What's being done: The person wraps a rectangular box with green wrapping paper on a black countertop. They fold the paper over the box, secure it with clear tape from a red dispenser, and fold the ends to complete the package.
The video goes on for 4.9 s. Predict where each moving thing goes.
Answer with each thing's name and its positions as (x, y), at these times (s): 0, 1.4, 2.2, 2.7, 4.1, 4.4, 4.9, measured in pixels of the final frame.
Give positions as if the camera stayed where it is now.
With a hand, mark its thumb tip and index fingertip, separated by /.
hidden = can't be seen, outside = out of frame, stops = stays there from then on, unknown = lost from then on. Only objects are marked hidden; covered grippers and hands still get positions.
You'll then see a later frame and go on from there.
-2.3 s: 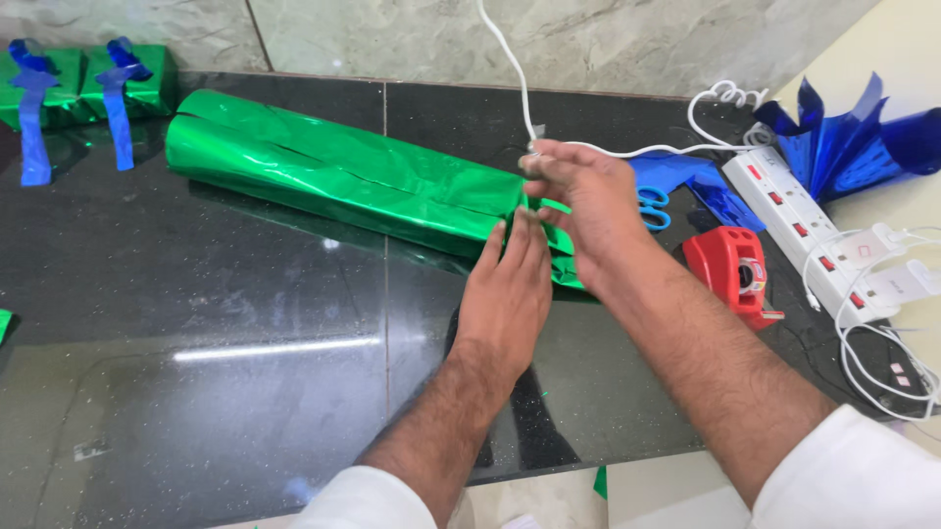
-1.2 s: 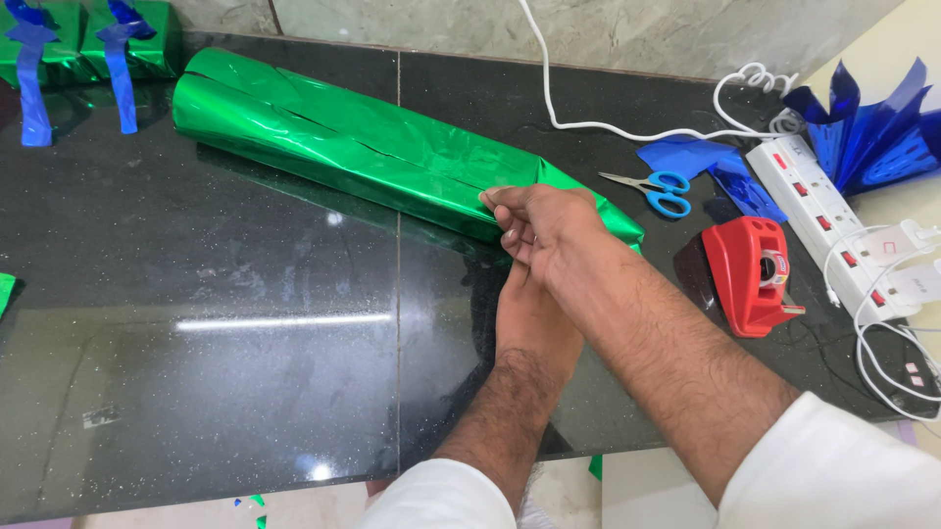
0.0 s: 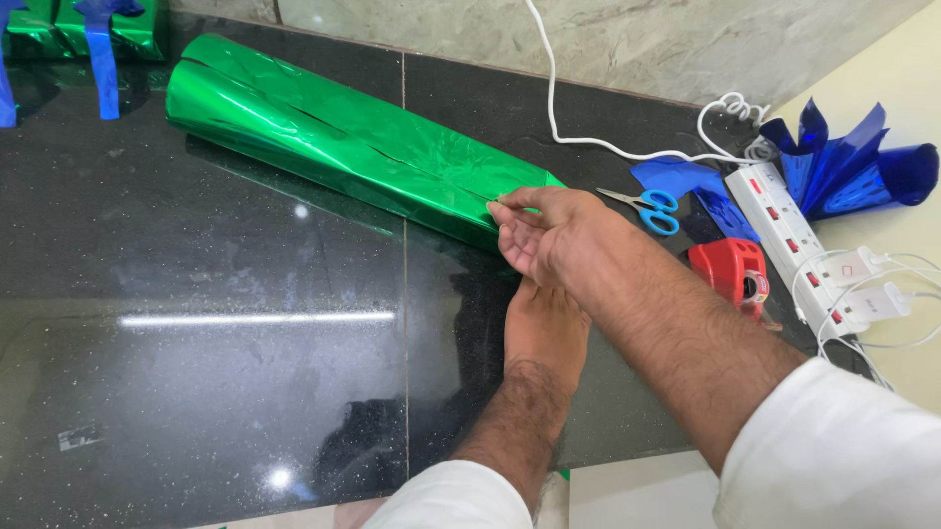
box in green wrapping paper: (385, 154) (384, 161) (402, 164) (406, 163) (403, 168) stops
piece of clear tape: (494, 206) (496, 204) (514, 188) (509, 202) (513, 202) (503, 205) (502, 204)
right hand: (514, 198)/(509, 206) (504, 197)/(507, 220) (491, 244)/(517, 185) (513, 231)/(505, 219) (515, 220)/(521, 201) (497, 240)/(499, 220) (497, 254)/(508, 196)

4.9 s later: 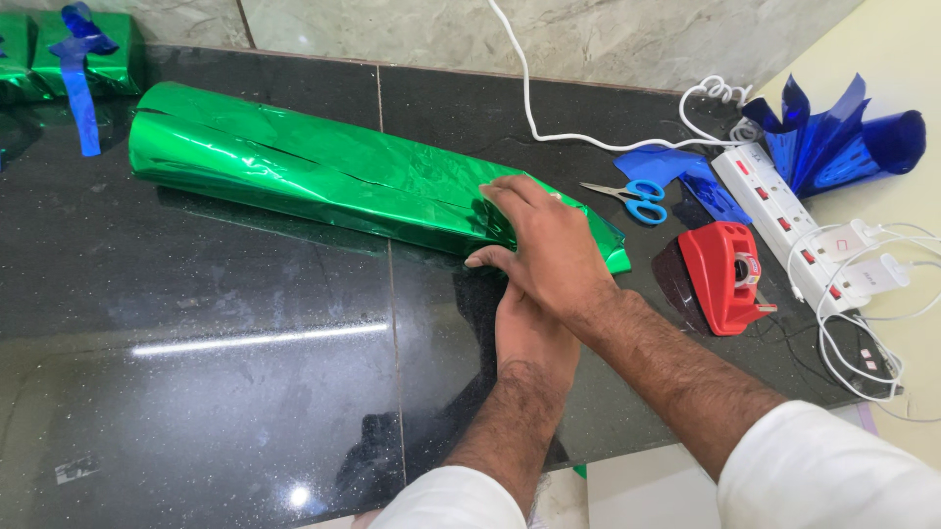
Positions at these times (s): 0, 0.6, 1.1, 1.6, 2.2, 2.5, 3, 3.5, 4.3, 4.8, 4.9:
box in green wrapping paper: (379, 179) (381, 187) (389, 181) (377, 178) (358, 191) (363, 189) (357, 184) (399, 174) stops
piece of clear tape: (485, 209) (500, 214) (536, 212) (643, 224) hidden hidden hidden hidden hidden hidden hidden
left hand: (566, 320)/(565, 277) (568, 347)/(585, 299) (544, 334)/(566, 303) (456, 246)/(488, 182) (491, 227)/(509, 176) (482, 226)/(528, 179) (482, 229)/(533, 168) (652, 338)/(668, 268) (693, 333)/(724, 258) (705, 324)/(722, 248) (705, 321)/(724, 245)
right hand: (483, 259)/(491, 200) (498, 245)/(500, 223) (543, 222)/(542, 210) (685, 245)/(684, 239) (752, 288)/(753, 287) (751, 295)/(757, 295) (741, 289)/(746, 290) (737, 291)/(734, 300) (746, 286)/(744, 299) (748, 299)/(734, 305) (749, 299)/(737, 307)

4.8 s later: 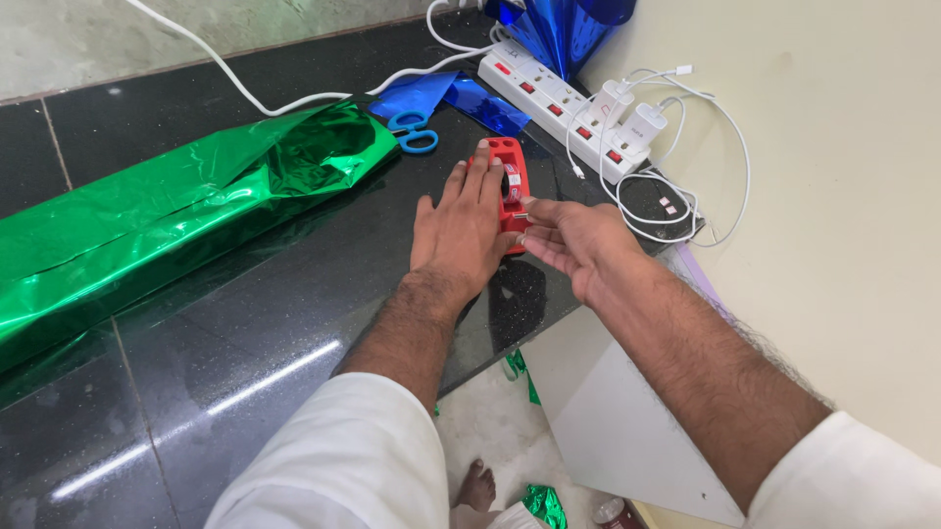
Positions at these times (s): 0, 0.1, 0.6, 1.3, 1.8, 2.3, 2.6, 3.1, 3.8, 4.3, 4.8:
box in green wrapping paper: (162, 216) (162, 216) (162, 216) (162, 216) (162, 216) (162, 216) (162, 216) (162, 216) (162, 216) (162, 216) (182, 270)
red tape dispenser: (506, 191) (507, 189) (510, 186) (508, 191) (511, 193) (401, 257) stops
piece of clear tape: hidden hidden (525, 218) (523, 225) (526, 257) (444, 185) (342, 181) (151, 243) outside outside (63, 261)
left hand: (511, 244)/(494, 165) (511, 241)/(494, 161) (514, 238)/(493, 158) (515, 241)/(494, 162) (516, 242)/(496, 162) (437, 167)/(455, 210) (326, 166)/(344, 204) (150, 224)/(150, 230) outside outside outside
right hand: (533, 205)/(528, 214) (532, 205)/(531, 215) (534, 222)/(532, 225) (537, 220)/(533, 222) (532, 245)/(531, 250) (446, 190)/(448, 211) (343, 192)/(361, 211) (133, 273)/(177, 274) outside/(47, 260) (9, 303)/(25, 273) (77, 268)/(83, 244)

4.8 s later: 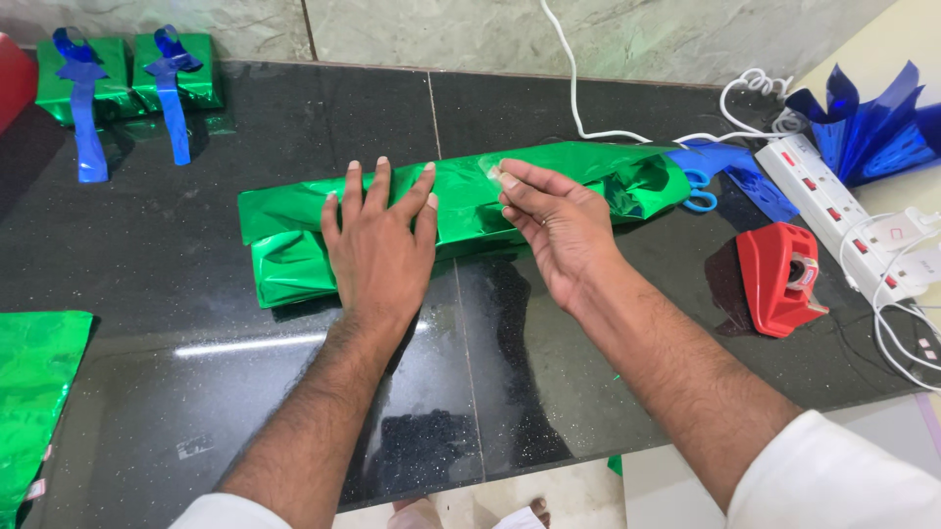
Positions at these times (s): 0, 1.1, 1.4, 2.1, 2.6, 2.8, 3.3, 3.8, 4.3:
piece of clear tape: (496, 172) (469, 185) (458, 194) (453, 197) (449, 200) (452, 198) (451, 203) (458, 201) hidden
left hand: (433, 205)/(430, 168) (421, 223)/(404, 189) (420, 222)/(405, 188) (419, 221)/(405, 186) (418, 220)/(404, 188) (418, 221)/(406, 187) (419, 219)/(404, 186) (421, 219)/(406, 186) (415, 210)/(406, 191)
right hand: (514, 182)/(509, 165) (468, 198)/(478, 180) (462, 200)/(481, 186) (462, 205)/(481, 206) (454, 226)/(448, 187) (458, 229)/(450, 187) (452, 248)/(448, 191) (449, 248)/(459, 217) (532, 261)/(541, 260)

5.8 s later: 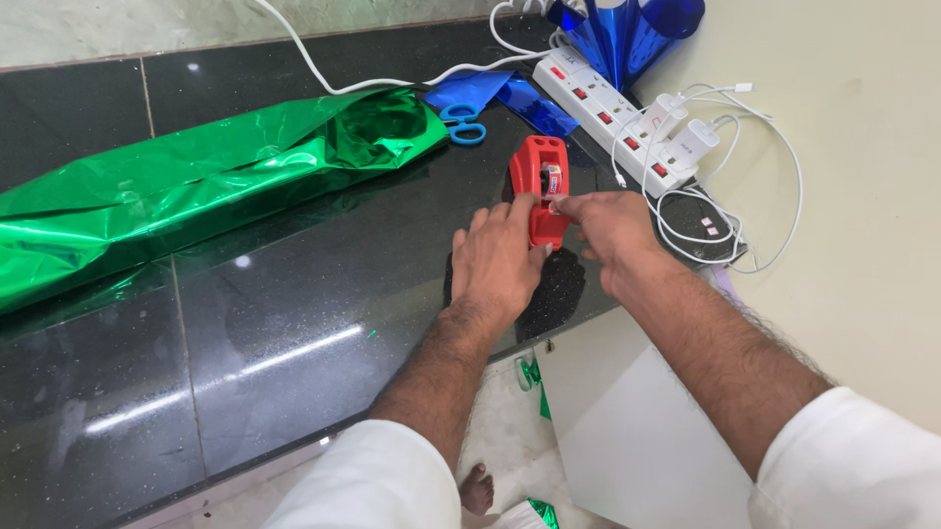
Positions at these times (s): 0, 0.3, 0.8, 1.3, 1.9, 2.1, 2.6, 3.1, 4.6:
box in green wrapping paper: (198, 184) (198, 184) (198, 184) (198, 184) (198, 184) (198, 184) (198, 184) (198, 184) (165, 240)
piece of clear tape: hidden hidden hidden (568, 203) (556, 249) (552, 251) (533, 205) (486, 209) (395, 204)
left hand: (543, 252)/(532, 202) (543, 241)/(540, 192) (546, 240)/(546, 191) (545, 239)/(543, 190) (543, 239)/(542, 190) (539, 235)/(541, 187) (510, 190)/(507, 217) (479, 210)/(475, 224) (323, 221)/(326, 159)
right hand: (556, 200)/(564, 213) (557, 193)/(565, 209) (572, 192)/(577, 214) (574, 210)/(572, 233) (567, 236)/(569, 246) (565, 239)/(562, 254) (560, 187)/(530, 222) (495, 197)/(480, 236) (396, 199)/(399, 205)

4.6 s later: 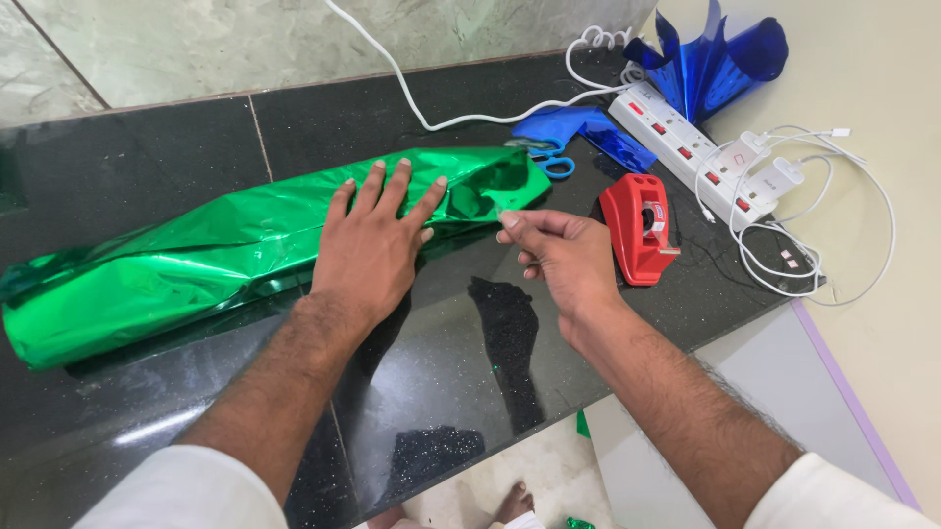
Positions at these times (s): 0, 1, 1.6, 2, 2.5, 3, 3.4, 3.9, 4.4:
piece of clear tape: (503, 225) (455, 170) (417, 189) (413, 196) (412, 201) (414, 202) (412, 213) (405, 205) hidden
left hand: (428, 235)/(438, 177) (527, 251)/(501, 196) (515, 268)/(490, 231) (521, 262)/(503, 230) (522, 270)/(506, 225) (514, 290)/(501, 240) (524, 281)/(506, 231) (528, 275)/(505, 226) (541, 264)/(511, 216)
right hand: (506, 220)/(504, 225) (461, 172)/(462, 176) (419, 196)/(434, 181) (415, 195)/(431, 196) (418, 200)/(427, 206) (412, 198)/(440, 219) (414, 217)/(431, 234) (395, 231)/(411, 197) (391, 233)/(409, 173)

